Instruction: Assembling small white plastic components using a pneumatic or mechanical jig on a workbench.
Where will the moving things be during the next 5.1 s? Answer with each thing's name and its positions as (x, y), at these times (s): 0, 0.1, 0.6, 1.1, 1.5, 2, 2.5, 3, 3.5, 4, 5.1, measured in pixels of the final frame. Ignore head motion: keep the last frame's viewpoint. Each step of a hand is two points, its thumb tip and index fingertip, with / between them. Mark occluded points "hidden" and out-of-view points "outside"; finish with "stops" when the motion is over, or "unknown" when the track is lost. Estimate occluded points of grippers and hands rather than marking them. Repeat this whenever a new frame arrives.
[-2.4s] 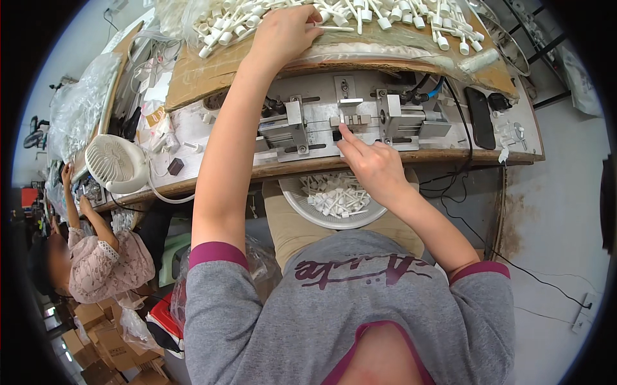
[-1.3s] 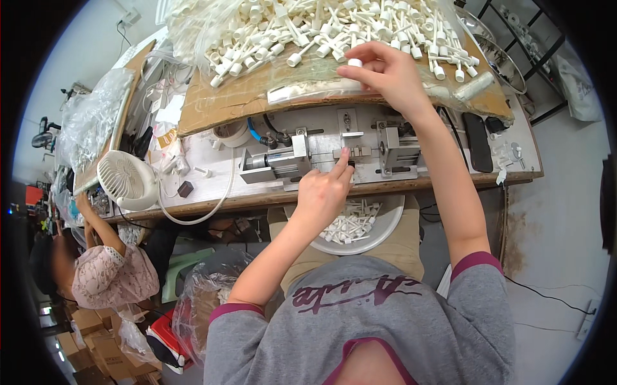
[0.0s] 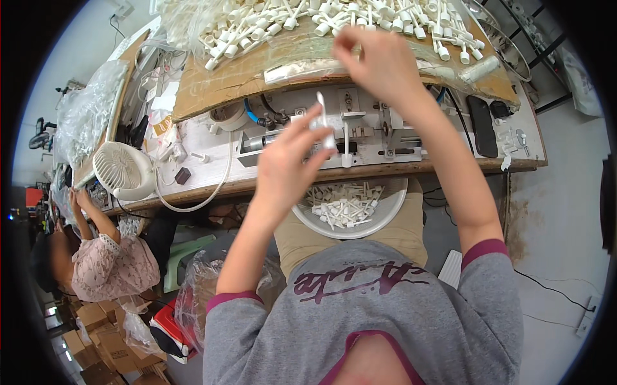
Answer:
white plastic stem with cap: (324, 120) (336, 132) (342, 130) (342, 164) hidden hidden hidden hidden hidden hidden hidden
white plastic stem with cap: hidden hidden (335, 36) (367, 111) (344, 136) (346, 137) hidden hidden hidden hidden hidden
white plastic stem with cap: hidden hidden hidden (389, 79) (406, 84) (380, 131) (345, 133) hidden hidden hidden hidden
white plastic stem with cap: hidden hidden hidden hidden hidden hidden (348, 39) (340, 131) hidden hidden hidden
white plastic stem with cap: hidden hidden hidden hidden hidden hidden hidden hidden hidden (383, 57) (347, 143)
left hand: (330, 149)/(328, 131) (339, 166)/(338, 151) (350, 168)/(349, 155) (356, 137)/(353, 103) (348, 172)/(350, 158) (355, 138)/(348, 120) (360, 52)/(345, 36) (341, 163)/(343, 145) (358, 157)/(354, 155) (363, 158)/(357, 153) (348, 25)/(345, 19)
right hand: (331, 58)/(337, 48) (324, 21)/(329, 11) (339, 31)/(346, 26) (379, 91)/(365, 93) (412, 82)/(390, 66) (383, 158)/(385, 140) (355, 163)/(355, 157) (380, 40)/(376, 28) (356, 42)/(357, 36) (382, 71)/(379, 55) (355, 165)/(353, 155)

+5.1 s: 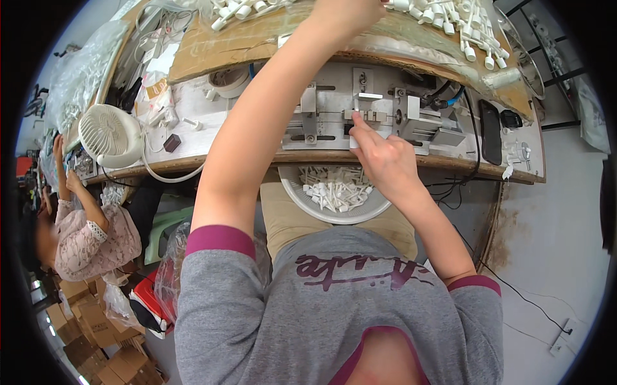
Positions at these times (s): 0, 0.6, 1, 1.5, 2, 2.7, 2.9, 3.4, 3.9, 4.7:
white plastic stem with cap: hidden hidden hidden (381, 115) (355, 112) (349, 160) hidden hidden hidden hidden
white plastic stem with cap: hidden hidden hidden (392, 116) (417, 113) (363, 118) (357, 108) (357, 129) hidden hidden
white plastic stem with cap: hidden hidden hidden hidden hidden hidden hidden (351, 37) (358, 126) (354, 109)
left hand: (377, 4)/outside (350, 150)/(358, 132) (353, 151)/(356, 136) (372, 141)/(379, 114) (355, 152)/(357, 137) (359, 12)/outside (358, 10)/outside (354, 72)/(360, 50) (353, 157)/(360, 140) (352, 150)/(354, 136)
right hand: (361, 149)/(361, 138) (389, 4)/(393, 1) (381, 13)/(388, 7) (383, 126)/(374, 128) (420, 107)/(419, 106) (372, 158)/(369, 146) (365, 150)/(359, 139) (434, 33)/(423, 18) (420, 16)/outside (388, 26)/(391, 10)

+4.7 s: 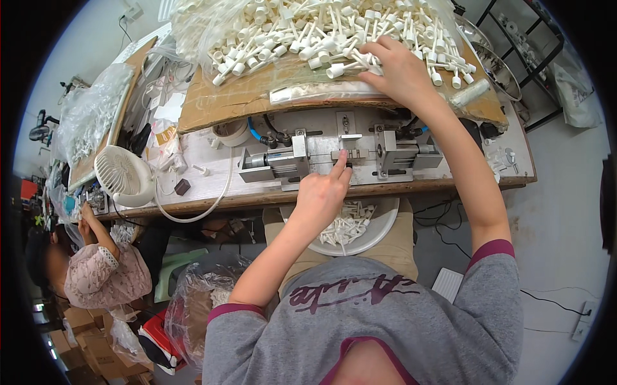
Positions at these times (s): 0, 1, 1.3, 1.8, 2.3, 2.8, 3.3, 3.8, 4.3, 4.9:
white plastic stem with cap: (370, 67) (344, 157) (343, 148) hidden hidden hidden hidden hidden hidden hidden
white plastic stem with cap: hidden (341, 67) (303, 60) (341, 158) (341, 151) hidden hidden hidden hidden hidden
white plastic stem with cap: hidden hidden (354, 74) (354, 68) (364, 95) (342, 155) (344, 164) hidden hidden hidden
white plastic stem with cap: hidden hidden hidden hidden hidden hidden (336, 112) (344, 152) (343, 166) hidden
white plastic stem with cap: hidden hidden hidden hidden hidden hidden hidden (370, 71) (367, 126) (343, 149)
left hand: (344, 186)/(344, 173) (344, 72)/(341, 58) (326, 70)/(318, 57) (343, 188)/(344, 175) (351, 187)/(348, 168) (337, 47)/(318, 33) (340, 133)/(343, 113) (345, 185)/(347, 172) (343, 155)/(341, 139) (332, 70)/(327, 54)
right hand: (363, 70)/(365, 54) (354, 192)/(352, 180) (350, 181)/(350, 176) (340, 78)/(360, 67) (364, 120)/(368, 104) (353, 186)/(350, 176) (365, 129)/(370, 115) (368, 74)/(376, 68) (369, 148)/(369, 133) (347, 185)/(348, 173)

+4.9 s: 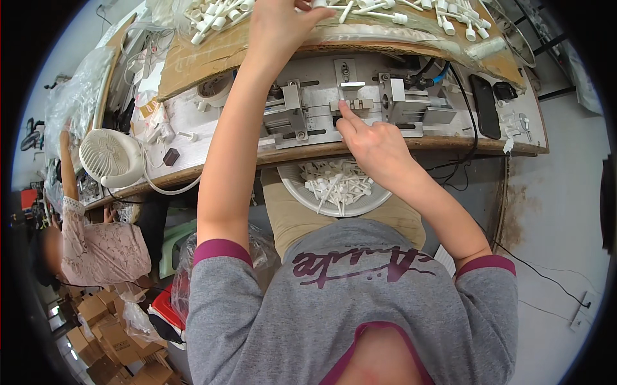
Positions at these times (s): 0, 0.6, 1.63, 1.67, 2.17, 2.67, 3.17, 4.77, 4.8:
white plastic stem with cap: (326, 6) (341, 103) hidden hidden hidden hidden hidden hidden hidden
white plastic stem with cap: (388, 16) (371, 21) (342, 102) (341, 101) (343, 119) hidden hidden hidden hidden
white plastic stem with cap: hidden hidden (304, 14) (306, 15) (332, 106) (341, 101) (335, 156) hidden hidden
white plastic stem with cap: hidden hidden hidden hidden hidden (381, 29) (348, 119) hidden hidden
left hand: (322, 13)/outside (346, 143)/(348, 127) (316, 17)/(311, 9) (317, 19)/(312, 12) (335, 135)/(337, 115) (346, 141)/(347, 126) (362, 6)/outside (357, 58)/(350, 42) (362, 41)/(354, 25)
right hand: (348, 141)/(348, 127) (384, 23)/(383, 18) (353, 139)/(352, 129) (352, 138)/(351, 128) (372, 35)/(374, 20) (380, 34)/(378, 25) (356, 148)/(355, 134) (371, 131)/(374, 114) (368, 138)/(369, 123)

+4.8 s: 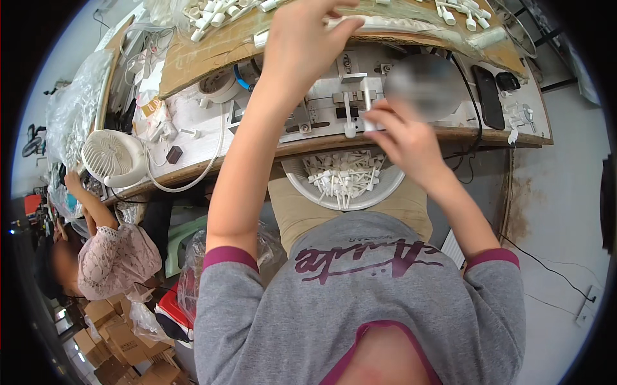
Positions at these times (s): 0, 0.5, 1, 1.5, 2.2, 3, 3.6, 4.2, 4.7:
white plastic stem with cap: (368, 104) (345, 97) (346, 147) hidden hidden hidden hidden hidden hidden
white plastic stem with cap: hidden (389, 5) (345, 92) (341, 94) hidden hidden hidden hidden hidden
white plastic stem with cap: hidden hidden outside (353, 16) (344, 100) (345, 127) hidden hidden hidden
white plastic stem with cap: hidden hidden hidden hidden hidden (333, 101) (345, 92) (342, 142) hidden
white plastic stem with cap: hidden hidden hidden hidden hidden hidden hidden (382, 53) (344, 98)
white plastic stem with cap: hidden hidden hidden hidden hidden hidden outside (351, 97) (320, 93)
left hand: (363, 33)/(354, 18) (395, 13)/(367, 2) (349, 123)/(351, 103) (351, 134)/(351, 120) (286, 10)/outside (339, 131)/(336, 112) (351, 135)/(352, 120) (349, 122)/(346, 86) (326, 126)/(324, 98)
right hand: (372, 130)/(373, 114) (352, 135)/(351, 120) outside (365, 27)/(356, 13) (360, 135)/(355, 123) outside outside (396, 79)/(380, 59) (359, 138)/(349, 119)

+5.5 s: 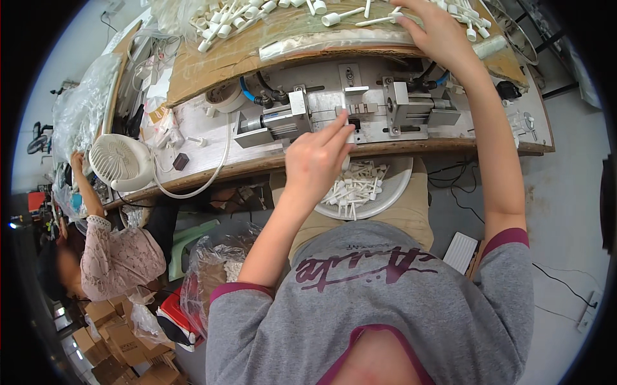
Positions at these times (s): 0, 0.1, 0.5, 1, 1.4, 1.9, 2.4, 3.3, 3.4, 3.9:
white plastic stem with cap: (381, 20) (382, 20) (381, 34) (350, 112) (348, 106) hidden hidden hidden hidden hidden
white plastic stem with cap: (341, 15) (341, 15) (341, 15) (343, 19) (344, 23) (346, 117) (348, 104) hidden hidden hidden
white plastic stem with cap: hidden hidden hidden hidden hidden hidden hidden (411, 82) (400, 95) (388, 127)
white plastic stem with cap: hidden hidden hidden hidden hidden hidden hidden (422, 155) (421, 166) (424, 186)
left hand: (350, 145)/(349, 129) (353, 147)/(354, 132) (356, 146)/(355, 131) (334, 10)/outside (355, 33)/(344, 21) (350, 147)/(350, 134) (354, 146)/(354, 132) (356, 150)/(357, 134) (357, 150)/(357, 136) (368, 158)/(369, 135)
right hand: (398, 17)/(397, 5) (395, 23)/(393, 12) (392, 47)/(388, 31) (361, 147)/(358, 136) (355, 144)/(358, 135) outside (366, 5)/outside (389, 100)/(381, 115) (390, 111)/(384, 131) (378, 144)/(393, 169)

